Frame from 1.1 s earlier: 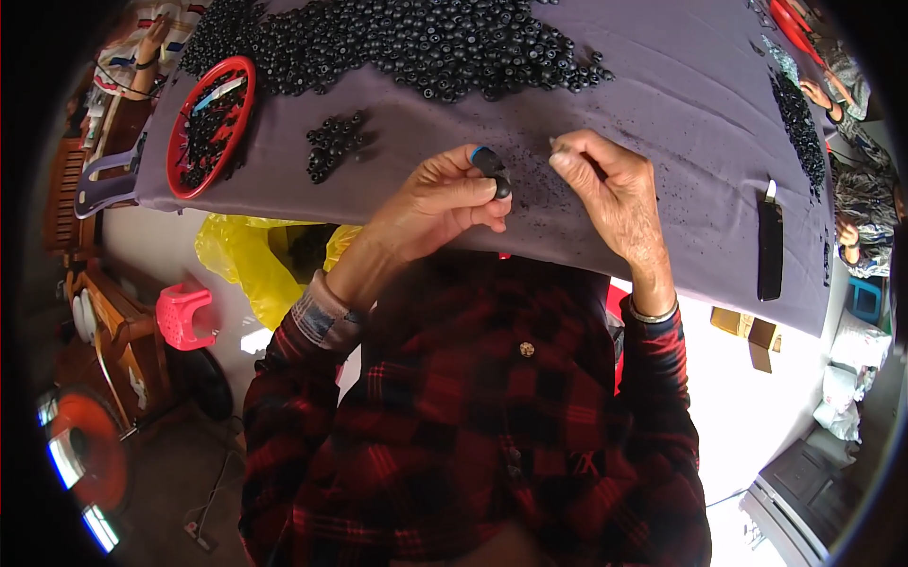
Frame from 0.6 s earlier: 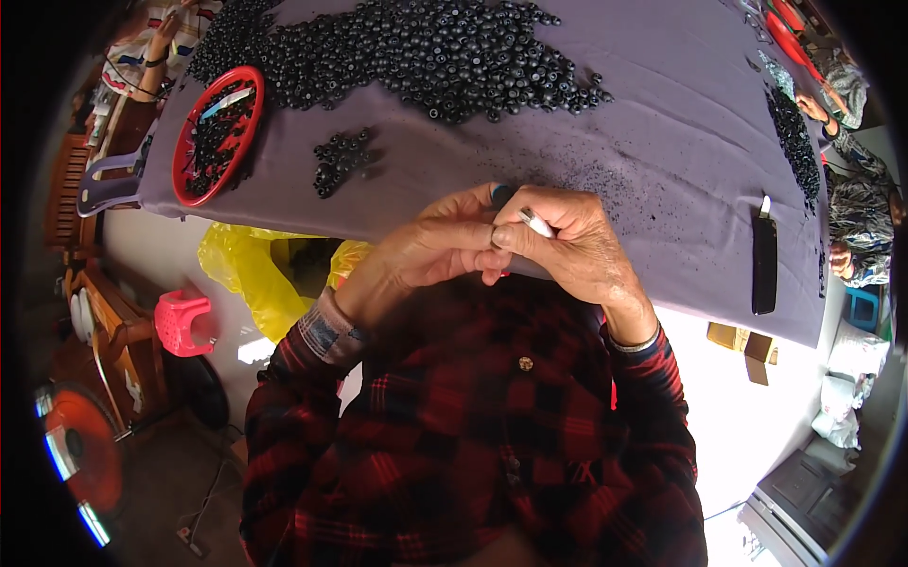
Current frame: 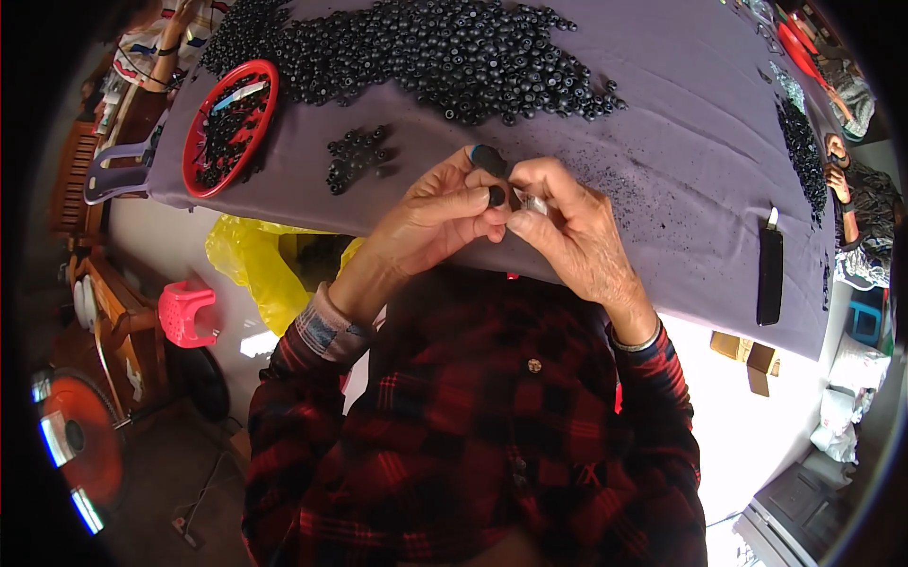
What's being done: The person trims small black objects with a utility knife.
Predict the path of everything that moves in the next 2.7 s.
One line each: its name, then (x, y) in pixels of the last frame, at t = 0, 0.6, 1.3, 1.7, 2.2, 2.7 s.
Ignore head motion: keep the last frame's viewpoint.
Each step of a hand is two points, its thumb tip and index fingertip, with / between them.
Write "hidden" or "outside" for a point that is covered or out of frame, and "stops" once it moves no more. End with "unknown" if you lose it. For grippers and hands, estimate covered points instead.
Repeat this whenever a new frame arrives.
utility knife: (535, 204) (524, 209) (545, 229) (535, 126) (522, 169) (543, 198)
small black ring: (495, 196) (498, 198) (503, 228) hidden hidden hidden
small black ring: hidden hidden hidden hidden (488, 178) (509, 191)
left hand: (488, 192)/(499, 167) (490, 197)/(502, 173) (505, 224)/(515, 200) (438, 177)/(427, 168) (454, 168)/(440, 151) (498, 177)/(505, 163)
right hand: (514, 206)/(516, 197) (510, 211)/(512, 206) (502, 235)/(506, 228) (516, 130)/(537, 128) (505, 168)/(511, 155) (514, 201)/(523, 191)

